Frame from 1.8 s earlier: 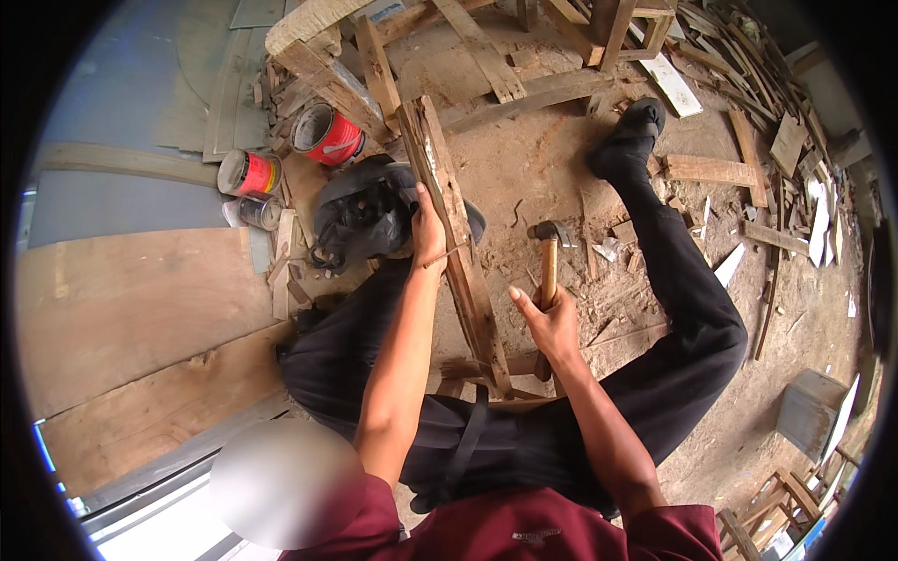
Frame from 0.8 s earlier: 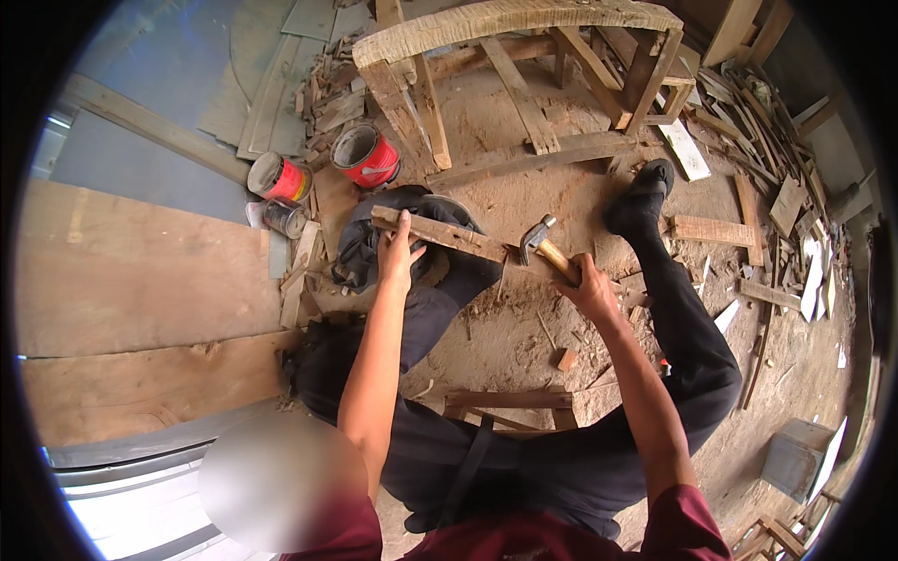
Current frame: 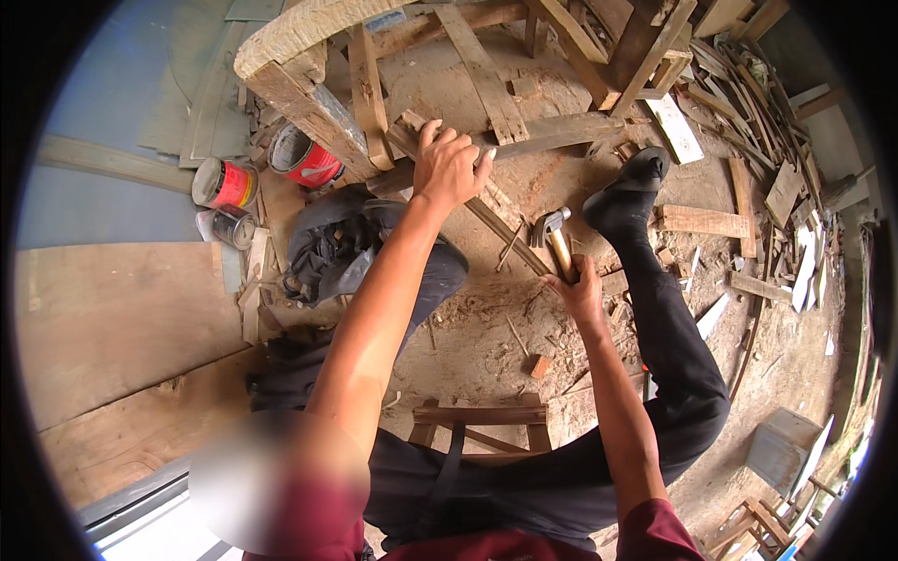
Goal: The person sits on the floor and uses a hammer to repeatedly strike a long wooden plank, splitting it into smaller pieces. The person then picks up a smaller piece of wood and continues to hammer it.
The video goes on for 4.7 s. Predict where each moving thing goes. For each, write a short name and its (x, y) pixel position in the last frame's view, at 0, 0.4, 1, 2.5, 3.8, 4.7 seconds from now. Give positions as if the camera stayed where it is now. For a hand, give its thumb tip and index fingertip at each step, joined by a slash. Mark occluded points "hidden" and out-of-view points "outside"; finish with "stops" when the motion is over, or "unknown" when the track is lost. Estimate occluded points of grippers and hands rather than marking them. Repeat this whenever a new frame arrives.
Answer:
claw hammer with wooden handle: (561, 254) (571, 260) (523, 323) (558, 247) (578, 318) (573, 318)
long weathered wooden plank with nails: (484, 208) (491, 220) (485, 227) (485, 215) (512, 266) (517, 282)
left hand: (489, 155)/(470, 159) (480, 152)/(469, 159) (468, 169)/(459, 169) (458, 169)/(412, 155) (563, 173)/(461, 154) (545, 171)/(467, 152)
right hand: (545, 278)/(572, 261) (560, 275)/(574, 273) (508, 329)/(523, 315) (556, 277)/(572, 263) (576, 347)/(592, 315) (567, 349)/(583, 327)

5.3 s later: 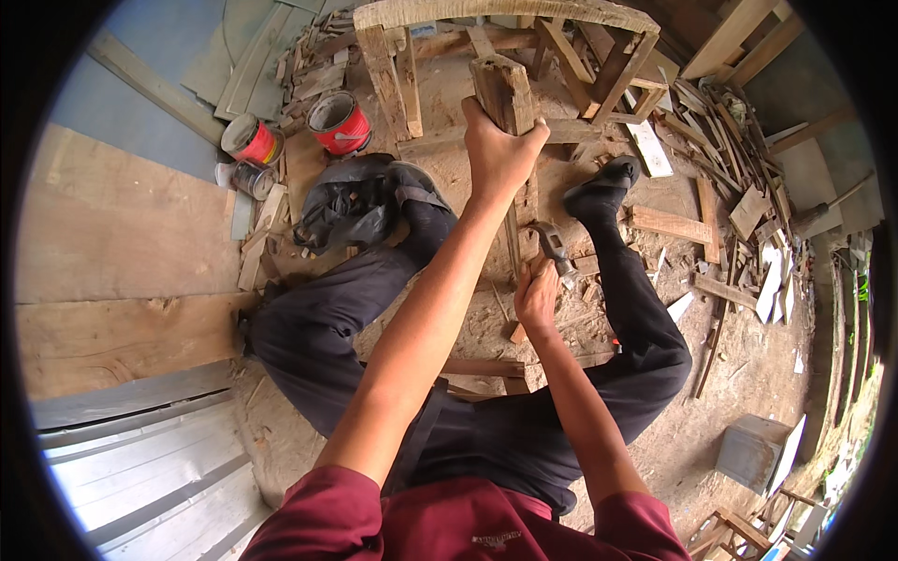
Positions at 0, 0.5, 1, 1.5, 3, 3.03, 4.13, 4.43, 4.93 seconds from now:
claw hammer with wooden handle: (543, 264) (560, 243) (542, 259) (547, 255) (561, 265) (560, 266) (540, 267) (553, 246) (552, 257)
long weathered wooden plank with nails: (521, 194) (518, 188) (512, 186) (514, 186) (533, 195) (534, 197) (513, 168) (515, 174) (514, 178)
left hand: (539, 120)/(496, 103) (533, 115)/(493, 100) (527, 111)/(491, 95) (526, 114)/(489, 102) (547, 117)/(509, 104) (551, 117)/(515, 104) (524, 103)/(493, 93) (528, 103)/(498, 91) (526, 107)/(493, 96)
right hand: (528, 271)/(540, 254) (555, 272)/(566, 260) (528, 279)/(548, 260) (530, 267)/(546, 254) (547, 282)/(557, 264) (552, 286)/(562, 266) (525, 276)/(534, 263) (547, 280)/(551, 289) (554, 285)/(541, 309)

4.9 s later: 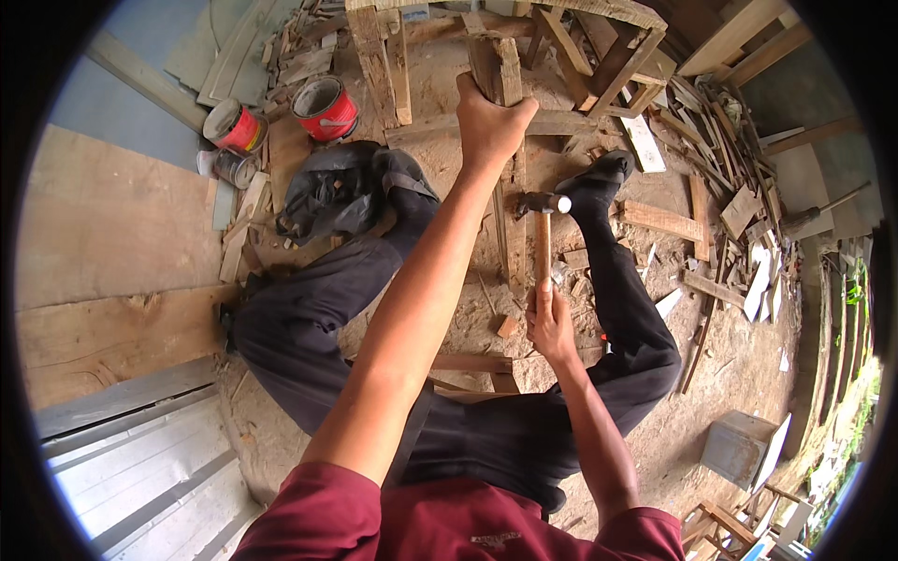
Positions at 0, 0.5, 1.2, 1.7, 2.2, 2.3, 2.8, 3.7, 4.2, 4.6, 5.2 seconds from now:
claw hammer with wooden handle: (544, 252) (534, 251) (533, 261) (549, 246) (526, 251) (521, 245) (533, 245) (546, 245) (587, 260) (597, 268) (590, 263)
long weathered wooden plank with nails: (509, 171) (502, 164) (500, 160) (519, 174) (507, 165) (499, 160) (512, 159) (519, 173) (533, 196) (546, 186) (607, 175)
left hand: (526, 97)/(491, 84) (515, 89)/(482, 78) (516, 94)/(489, 81) (537, 99)/(507, 83) (521, 91)/(491, 78) (515, 89)/(485, 76) (528, 86)/(496, 73) (536, 95)/(497, 81) (573, 99)/(520, 87) (585, 117)/(547, 102) (626, 182)/(589, 158)
right hand: (546, 282)/(531, 306) (522, 280)/(521, 296) (520, 275)/(533, 263) (539, 273)/(544, 274) (511, 276)/(513, 271) (507, 274)/(512, 269) (519, 260)/(527, 247) (534, 263)/(540, 258) (576, 269)/(569, 283) (590, 296)/(569, 296) (583, 286)/(589, 293)

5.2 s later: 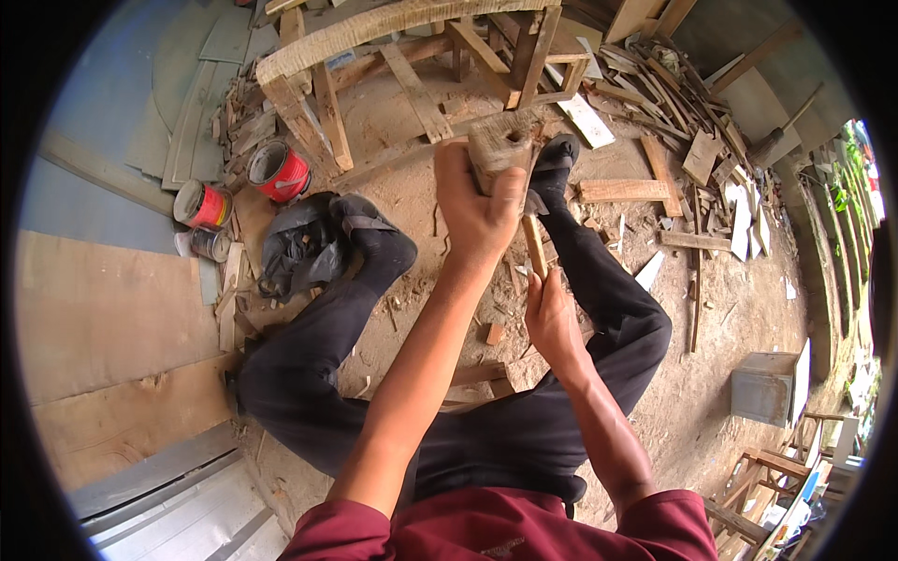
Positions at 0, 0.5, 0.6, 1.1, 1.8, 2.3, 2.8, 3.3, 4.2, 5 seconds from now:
claw hammer with wooden handle: (536, 252) (544, 280) (552, 265) (567, 248) (578, 260) (565, 273) (574, 270) (566, 293) (525, 289) (517, 197)
long weathered wooden plank with nails: (505, 168) (503, 167) (499, 181) (534, 191) (560, 193) (583, 233) (536, 198) (593, 256) (392, 179) (447, 142)
left hand: (519, 170)/(490, 157) (507, 161)/(467, 133) (488, 170)/(455, 140) (540, 205)/(509, 164) (564, 209)/(532, 178) (580, 244)/(548, 203) (534, 208)/(505, 159) (596, 277)/(565, 220) (328, 181)/(342, 127) (445, 154)/(429, 124)
right hand: (534, 276)/(544, 282) (544, 307)/(553, 314) (547, 297)/(556, 305) (554, 283)/(565, 287) (558, 291)/(570, 296) (556, 294)/(570, 300) (552, 300)/(563, 306) (561, 303)/(564, 313) (519, 315)/(520, 326) (504, 237)/(513, 246)

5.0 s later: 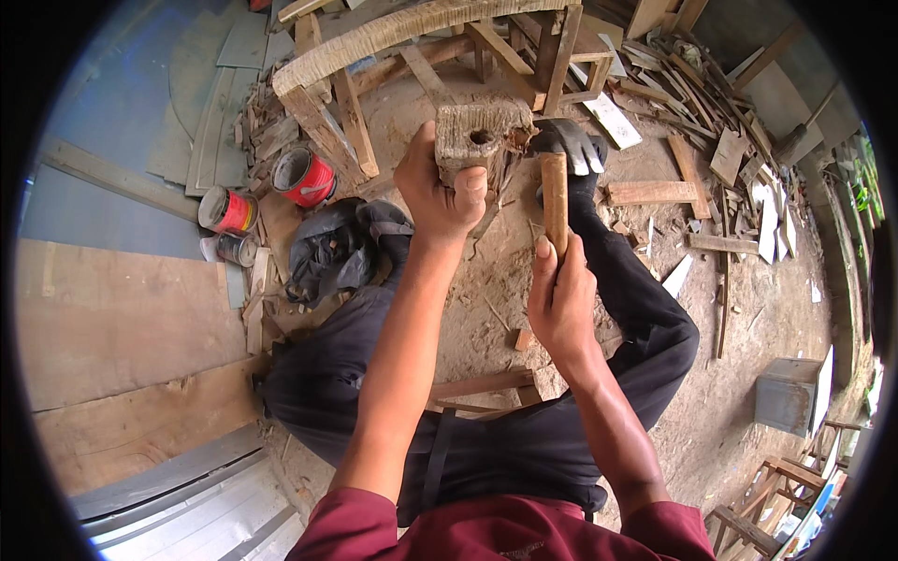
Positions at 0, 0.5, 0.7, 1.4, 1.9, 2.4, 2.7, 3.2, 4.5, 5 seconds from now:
claw hammer with wooden handle: (556, 208) (566, 245) (569, 240) (561, 271) (573, 286) (557, 273) (610, 265) (616, 299) (587, 287) (538, 275)
long weathered wooden plank with nails: (484, 154) (550, 171) (555, 168) (401, 193) (389, 280) (394, 298) (465, 264) (497, 284) (511, 234) (437, 228)
left hand: (483, 170)/(464, 133) (564, 197)/(516, 169) (569, 199)/(516, 168) (328, 221)/(355, 150) (221, 349)/(253, 294) (261, 352)/(281, 311) (270, 330)/(293, 293) (298, 306)/(312, 295) (511, 205)/(492, 215) (417, 196)/(418, 207)
right hand: (542, 249)/(551, 258) (550, 270)/(560, 276) (558, 275)/(565, 285) (539, 294)/(538, 308) (571, 275)/(550, 280) (526, 255)/(532, 265) (582, 241)/(581, 243) (682, 269)/(661, 259) (566, 292)/(563, 298) (526, 288)/(527, 302)

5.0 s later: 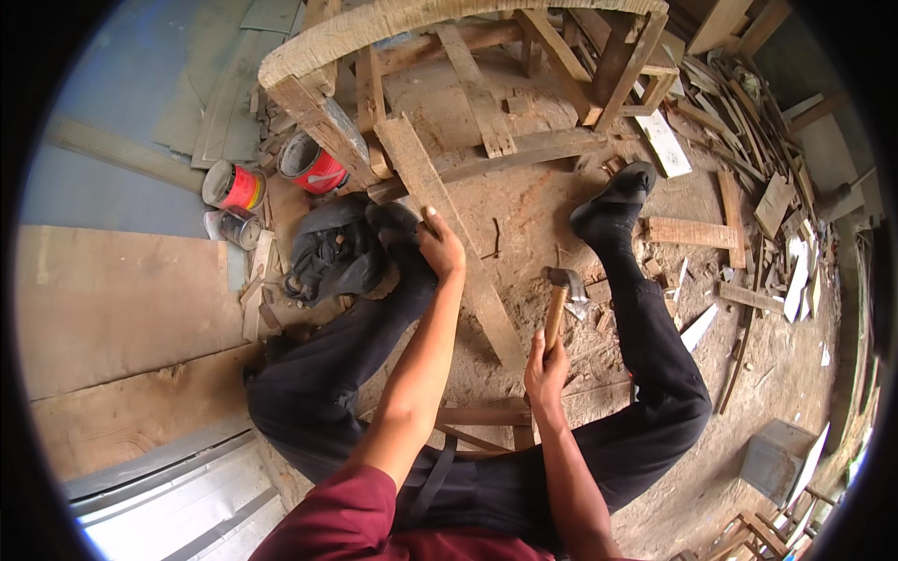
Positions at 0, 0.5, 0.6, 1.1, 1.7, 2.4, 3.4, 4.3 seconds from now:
claw hammer with wooden handle: (554, 317) (529, 295) (537, 305) (525, 280) (541, 292) (560, 306) (555, 320) (502, 367)
long weathered wooden plank with nails: (452, 245) (466, 233) (467, 231) (474, 220) (490, 222) (490, 230) (488, 227) (478, 228)
left hand: (433, 208)/(433, 217) (452, 196)/(447, 212) (454, 197)/(451, 213) (465, 196)/(456, 212) (481, 193)/(470, 210) (490, 204)/(478, 205) (461, 188)/(476, 189) (484, 185)/(482, 201)
right hand: (539, 331)/(537, 343) (519, 315)/(523, 318) (523, 316)/(529, 307) (520, 299)/(528, 305) (540, 310)/(543, 322) (543, 323)/(543, 337) (532, 337)/(530, 349) (489, 360)/(497, 361)

